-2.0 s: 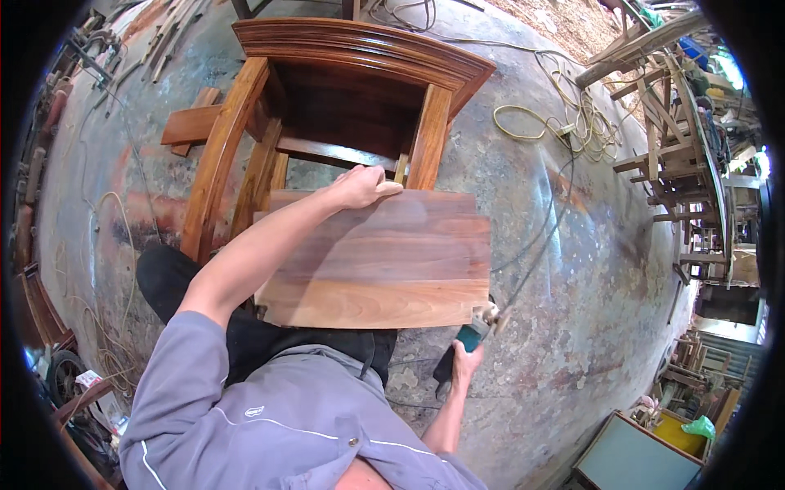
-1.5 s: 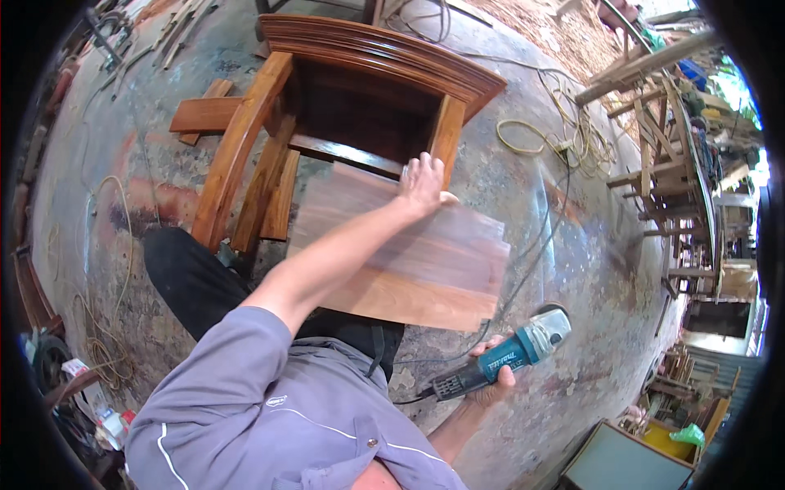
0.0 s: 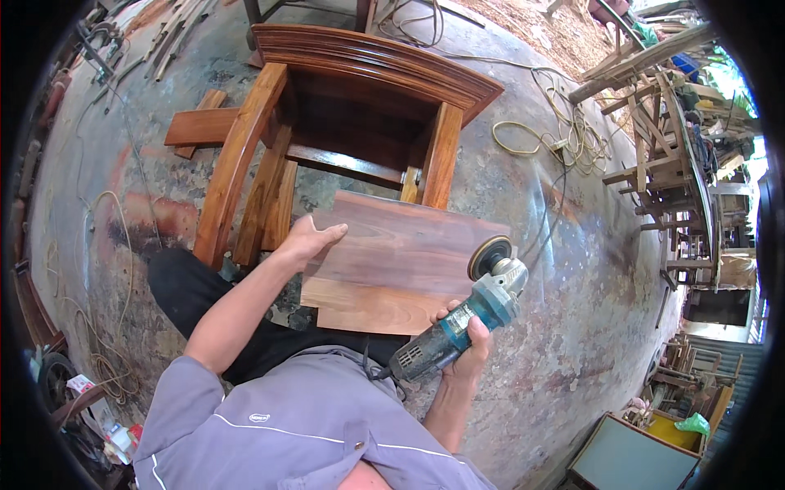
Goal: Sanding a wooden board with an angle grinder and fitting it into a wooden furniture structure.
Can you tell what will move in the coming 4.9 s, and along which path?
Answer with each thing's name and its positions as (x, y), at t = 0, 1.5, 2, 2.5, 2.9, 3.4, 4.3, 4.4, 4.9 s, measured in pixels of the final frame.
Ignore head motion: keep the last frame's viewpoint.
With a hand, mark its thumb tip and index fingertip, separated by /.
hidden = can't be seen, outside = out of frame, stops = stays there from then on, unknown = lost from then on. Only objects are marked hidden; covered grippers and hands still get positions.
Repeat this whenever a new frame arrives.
notched wooden board: (402, 263) (382, 182) (361, 183) (379, 185) (360, 184) (390, 185) (369, 184) (358, 182) (377, 184)
teal angle grinder: (460, 322) (294, 258) (396, 247) (296, 257) (418, 256) (316, 252) (522, 243) (491, 250) (284, 255)
left hand: (344, 224)/(329, 215) (266, 182)/(262, 179) (262, 181)/(256, 179) (263, 184)/(259, 181) (260, 182)/(254, 178) (253, 181)/(253, 179) (241, 178)/(243, 178) (245, 177)/(247, 178) (251, 183)/(252, 184)
right hand: (473, 319)/(465, 299) (271, 263)/(288, 243) (393, 240)/(383, 236) (274, 264)/(292, 246) (427, 240)/(412, 238) (292, 255)/(314, 239) (563, 225)/(523, 221) (525, 234)/(487, 228) (264, 262)/(290, 248)

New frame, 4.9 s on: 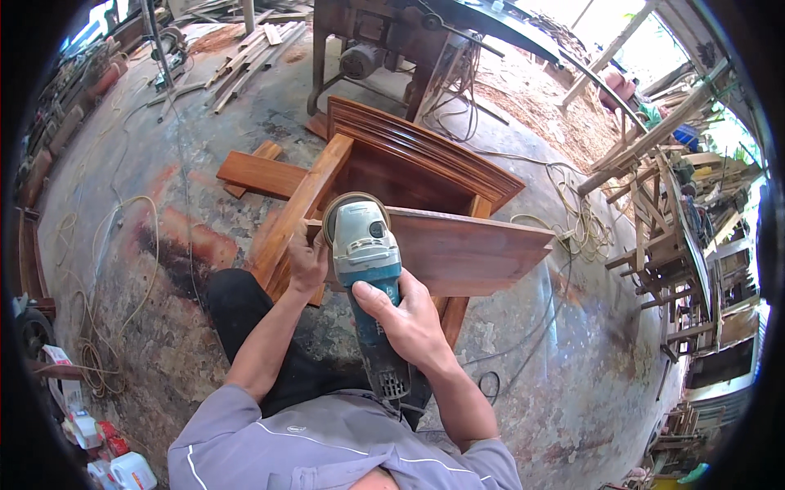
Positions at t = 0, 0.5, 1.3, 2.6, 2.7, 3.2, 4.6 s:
notched wooden board: (432, 252) (423, 253) (407, 252) (425, 247) (424, 246) (430, 246) (423, 232)
teal angle grinder: (372, 288) (492, 300) (434, 290) (552, 293) (543, 293) (377, 274) (565, 329)
left hand: (330, 231)/(326, 232) (322, 224)/(320, 228) (330, 225)/(325, 227) (327, 223)/(323, 224) (328, 221)/(325, 222) (329, 221)/(329, 225) (328, 202)/(325, 199)
right hand: (364, 286)/(369, 286) (507, 283)/(486, 287) (441, 284)/(426, 278) (581, 276)/(551, 277) (577, 282)/(546, 279) (372, 265)/(370, 264) (603, 327)/(576, 304)

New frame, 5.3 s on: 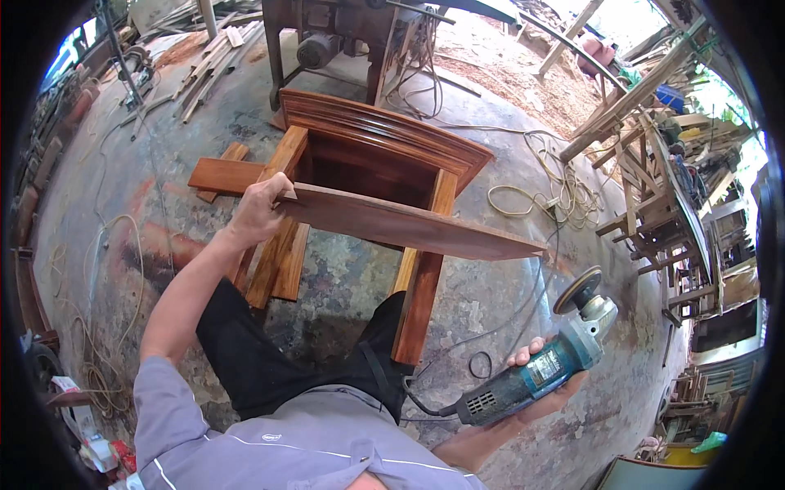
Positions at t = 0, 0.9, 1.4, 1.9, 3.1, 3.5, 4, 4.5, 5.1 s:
notched wooden board: (405, 224) (369, 244) (405, 250) (387, 245) (402, 243) (414, 239) (399, 238) (404, 240) (411, 235)
teal angle grinder: (543, 364) (410, 337) (351, 335) (424, 332) (337, 325) (486, 327) (479, 322) (338, 325) (536, 315)
left hand: (287, 205)/(288, 195) (312, 240)/(313, 231) (321, 248)/(323, 234) (304, 238)/(307, 231) (318, 250)/(315, 235) (296, 240)/(304, 231) (304, 239)/(307, 232) (314, 250)/(311, 232) (297, 238)/(302, 231)
right hand: (587, 371)/(554, 335) (424, 350)/(404, 325) (341, 344)/(344, 323) (426, 331)/(416, 323) (327, 335)/(344, 319) (514, 310)/(483, 307) (507, 306)/(477, 305) (327, 328)/(345, 320) (571, 296)/(536, 295)

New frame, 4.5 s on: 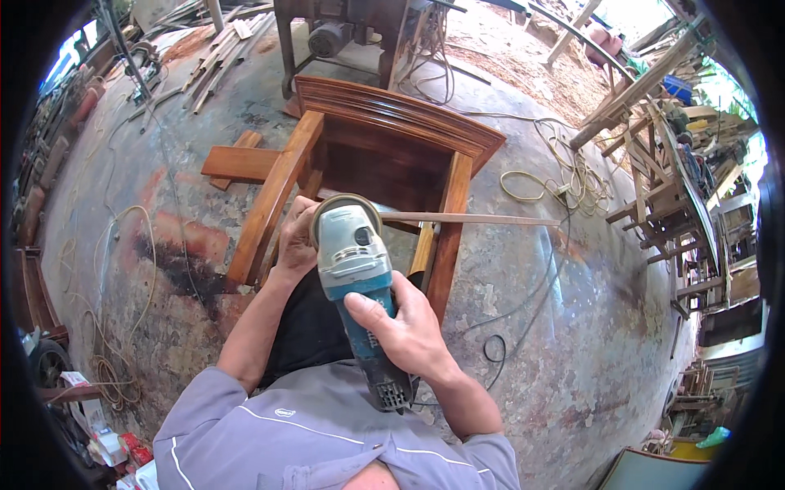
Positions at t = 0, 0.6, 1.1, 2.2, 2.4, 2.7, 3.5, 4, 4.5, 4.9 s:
notched wooden board: (423, 217) (429, 213) (397, 216) (420, 210) (420, 210) (405, 210) (423, 207) (423, 217) (422, 226) (417, 226)
teal angle grinder: (363, 298) (553, 290) (445, 295) (541, 282) (535, 282) (456, 285) (479, 286) (553, 304) (420, 331) (383, 328)
left hand: (334, 228)/(332, 210) (316, 217)/(323, 209) (326, 217)/(329, 211) (313, 215)/(317, 209) (313, 216)/(317, 210) (318, 218)/(320, 210) (315, 211)/(317, 209) (320, 225)/(324, 211) (339, 239)/(342, 227) (347, 246)/(346, 231)
right hand: (353, 299)/(368, 293) (586, 271)/(553, 271) (456, 291)/(437, 284) (570, 264)/(536, 265) (564, 262)/(530, 264) (464, 270)/(446, 272) (496, 270)/(471, 269) (592, 293)/(556, 282) (430, 330)/(413, 320) (382, 321)/(377, 318)

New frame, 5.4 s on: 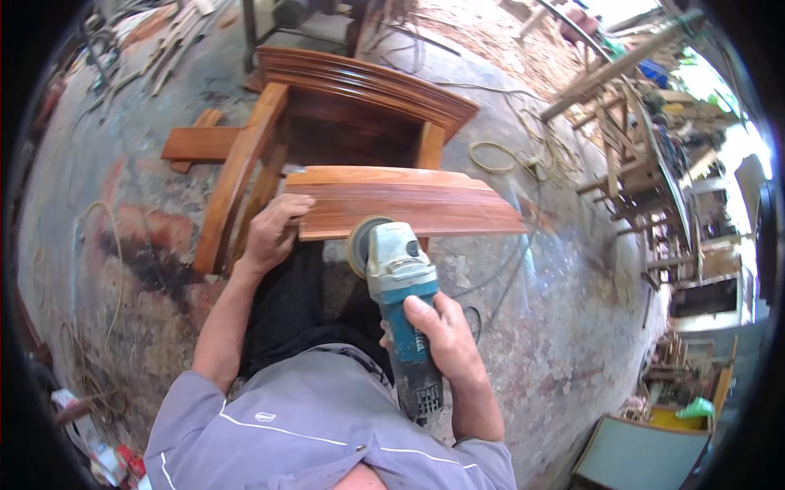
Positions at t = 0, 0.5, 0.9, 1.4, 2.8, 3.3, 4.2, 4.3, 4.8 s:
notched wooden board: (399, 202) (396, 210) (389, 206) (392, 204) (372, 215) (371, 216) (379, 215) (379, 215) (390, 217)
teal angle grinder: (404, 312) (529, 294) (423, 306) (383, 316) (501, 346) (492, 360) (475, 343) (471, 331) (477, 287)
left hand: (297, 222)/(307, 211) (293, 221)/(299, 212) (302, 226)/(306, 214) (295, 224)/(302, 214) (267, 219)/(286, 215) (257, 224)/(290, 216) (415, 378)/(451, 369) (401, 349)/(427, 328) (350, 249)/(366, 231)
right hand: (413, 299)/(396, 302) (555, 269)/(523, 275) (444, 287)/(417, 294) (389, 304)/(379, 309) (534, 345)/(506, 329) (523, 361)/(497, 344) (488, 338)/(470, 333) (476, 325)/(475, 324) (455, 294)/(477, 286)

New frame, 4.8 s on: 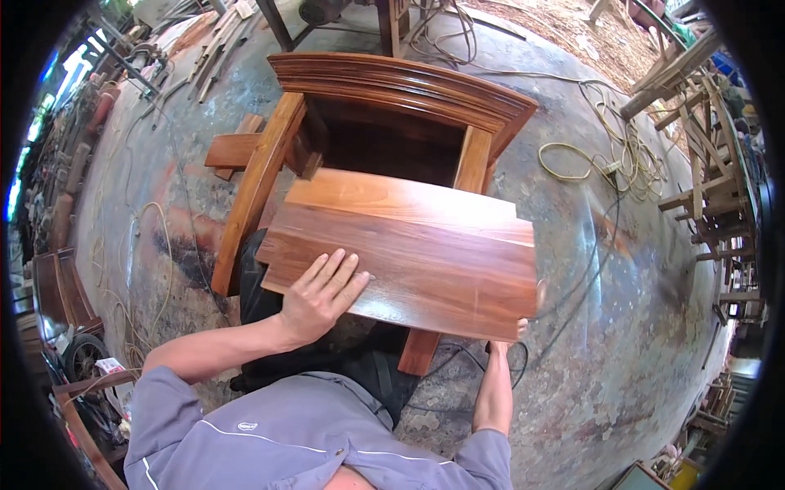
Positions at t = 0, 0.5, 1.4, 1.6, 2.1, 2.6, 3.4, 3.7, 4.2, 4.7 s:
notched wooden board: (402, 251) (330, 158) (357, 220) (360, 213) (355, 228) (369, 188) (368, 182) stops
teal angle grinder: (525, 316) (501, 304) (502, 304) (502, 306) (504, 306) (509, 306) (459, 279) hidden hidden hidden
left hand: (346, 292)/(365, 272) (244, 227)/(244, 209) (310, 234)/(312, 226) (316, 225)/(319, 215) (318, 237)/(322, 229) (329, 181)/(330, 174) (337, 173)/(337, 160) (302, 168)/(303, 155) (300, 166)/(301, 161) (287, 143)/(268, 119)
right hand: (502, 318)/(527, 312) (483, 310)/(513, 303) (486, 317)/(515, 313) (487, 318)/(516, 315) (489, 318)/(518, 316) (491, 320)/(512, 320) (468, 212)/(484, 198) (439, 184)/(444, 170) (440, 181)/(446, 174) (435, 176)/(448, 168)

